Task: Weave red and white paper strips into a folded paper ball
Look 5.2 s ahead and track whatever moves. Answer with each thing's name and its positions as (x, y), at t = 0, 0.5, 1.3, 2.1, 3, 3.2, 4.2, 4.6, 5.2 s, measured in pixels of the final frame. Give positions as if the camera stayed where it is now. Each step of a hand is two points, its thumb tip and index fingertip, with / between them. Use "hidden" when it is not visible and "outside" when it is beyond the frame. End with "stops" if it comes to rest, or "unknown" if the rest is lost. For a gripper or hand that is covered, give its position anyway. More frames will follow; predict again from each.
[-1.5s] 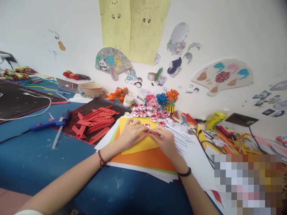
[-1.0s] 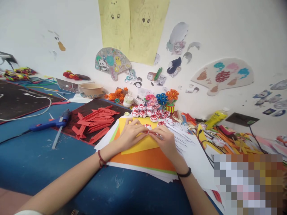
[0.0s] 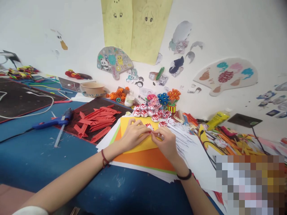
red and white woven paper ball: (150, 128) (150, 129) (149, 130) (147, 132) (148, 133) (148, 133) (149, 138) (149, 139) (147, 135)
left hand: (150, 133)/(151, 132) (149, 132)/(148, 132) (151, 135)/(151, 136) (145, 128)/(146, 131) (147, 128)/(147, 131) (148, 129)/(148, 132) (140, 134)/(145, 136) (139, 136)/(145, 137) (145, 128)/(145, 132)
right hand: (154, 133)/(153, 135) (153, 133)/(153, 138) (153, 135)/(152, 138) (149, 134)/(150, 133) (150, 134)/(150, 133) (150, 134)/(150, 135) (153, 136)/(151, 139) (152, 138)/(151, 139) (148, 135)/(150, 136)

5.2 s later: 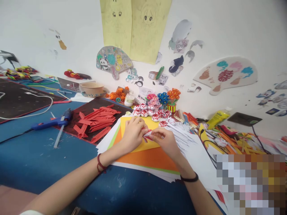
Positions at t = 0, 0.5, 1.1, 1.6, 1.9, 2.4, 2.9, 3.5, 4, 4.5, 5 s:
red and white woven paper ball: (148, 134) (148, 135) (149, 135) (151, 133) (150, 134) (147, 137) (153, 137) (150, 132) stops
left hand: (145, 128)/(146, 131) (148, 128)/(147, 132) (148, 129)/(146, 131) (149, 128)/(148, 129) (146, 128)/(147, 130) (147, 131)/(146, 134) (150, 127)/(147, 129) (145, 128)/(141, 130) (146, 134)/(143, 136) (144, 132)/(148, 131) (147, 136)/(150, 134)
right hand: (148, 135)/(150, 135) (149, 135)/(150, 135) (151, 135)/(151, 134) (150, 133)/(150, 135) (150, 134)/(153, 137) (150, 134)/(148, 135) (157, 130)/(150, 131) (146, 134)/(149, 125) (148, 133)/(150, 129) (159, 131)/(150, 124) (152, 133)/(150, 122)

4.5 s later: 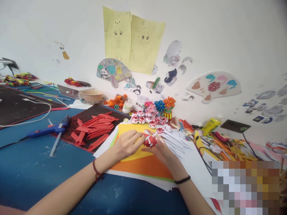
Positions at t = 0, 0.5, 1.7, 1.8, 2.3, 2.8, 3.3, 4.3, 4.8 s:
left hand: (142, 139)/(145, 138) (145, 143)/(147, 141) (145, 141)/(141, 145) (145, 141)/(142, 145) (145, 141)/(140, 147) (146, 146)/(144, 147) (144, 145)/(142, 148) (144, 138)/(145, 139) (144, 141)/(143, 144)
right hand: (155, 138)/(147, 131) (149, 140)/(147, 129) (147, 141)/(149, 128) (147, 142)/(150, 127) (147, 142)/(148, 129) (149, 142)/(148, 132) (147, 141)/(146, 132) (155, 134)/(160, 136) (147, 140)/(149, 140)

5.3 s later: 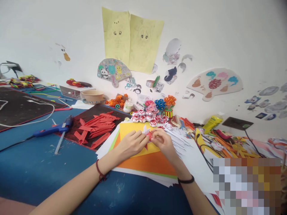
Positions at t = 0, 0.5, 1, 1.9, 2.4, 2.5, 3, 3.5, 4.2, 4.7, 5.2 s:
red and white woven paper ball: (149, 136) (150, 138) (150, 140) (150, 141) (151, 142) (151, 142) (149, 136) (149, 133) (147, 136) (148, 136) (147, 134)
left hand: (147, 141)/(145, 141) (148, 142)/(147, 143) (148, 144)/(146, 143) (147, 143)/(147, 142) (147, 144)/(148, 143) (147, 144)/(149, 143) (145, 139)/(143, 142) (145, 139)/(144, 140) (143, 135)/(141, 140) (145, 135)/(142, 140) (143, 136)/(142, 137)
right hand: (150, 138)/(153, 140) (151, 139)/(154, 141) (150, 140)/(154, 142) (151, 141)/(148, 131) (152, 141)/(148, 129) (152, 140)/(148, 129) (156, 136)/(151, 125) (151, 139)/(151, 127) (148, 140)/(149, 138) (150, 138)/(150, 136) (153, 136)/(153, 139)

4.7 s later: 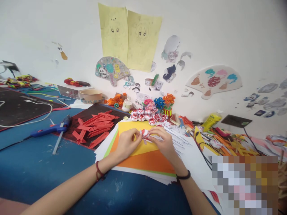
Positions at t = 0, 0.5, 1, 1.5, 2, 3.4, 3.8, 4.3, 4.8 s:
left hand: (143, 134)/(140, 139) (142, 134)/(140, 135) (145, 137)/(145, 135) (143, 136)/(143, 136) (142, 138)/(142, 141) (144, 137)/(144, 139) (145, 136)/(145, 139) (143, 131)/(142, 134) (141, 132)/(137, 134)
right hand: (148, 136)/(148, 135) (151, 134)/(151, 137) (149, 136)/(148, 140) (146, 138)/(145, 141) (146, 139)/(144, 141) (149, 138)/(149, 140) (150, 136)/(149, 139) (152, 135)/(143, 135) (142, 141)/(147, 129)

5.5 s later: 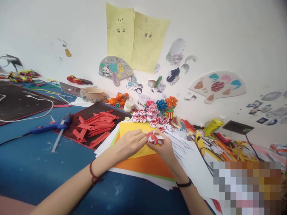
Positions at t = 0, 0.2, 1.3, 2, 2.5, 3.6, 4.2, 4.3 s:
red and white woven paper ball: (153, 138) (152, 139) (150, 138) (149, 139) (154, 139) (149, 135) (147, 138) (147, 138)
left hand: (146, 140)/(142, 144) (146, 138)/(143, 142) (146, 142)/(145, 143) (147, 151)/(146, 148) (148, 141)/(146, 134) (147, 141)/(148, 139) (147, 144)/(148, 143) (147, 144)/(149, 142)
right hand: (146, 142)/(150, 134) (152, 144)/(150, 129) (149, 141)/(148, 130) (150, 140)/(150, 130) (159, 132)/(148, 132) (155, 134)/(153, 129) (147, 142)/(147, 140) (148, 142)/(147, 141)

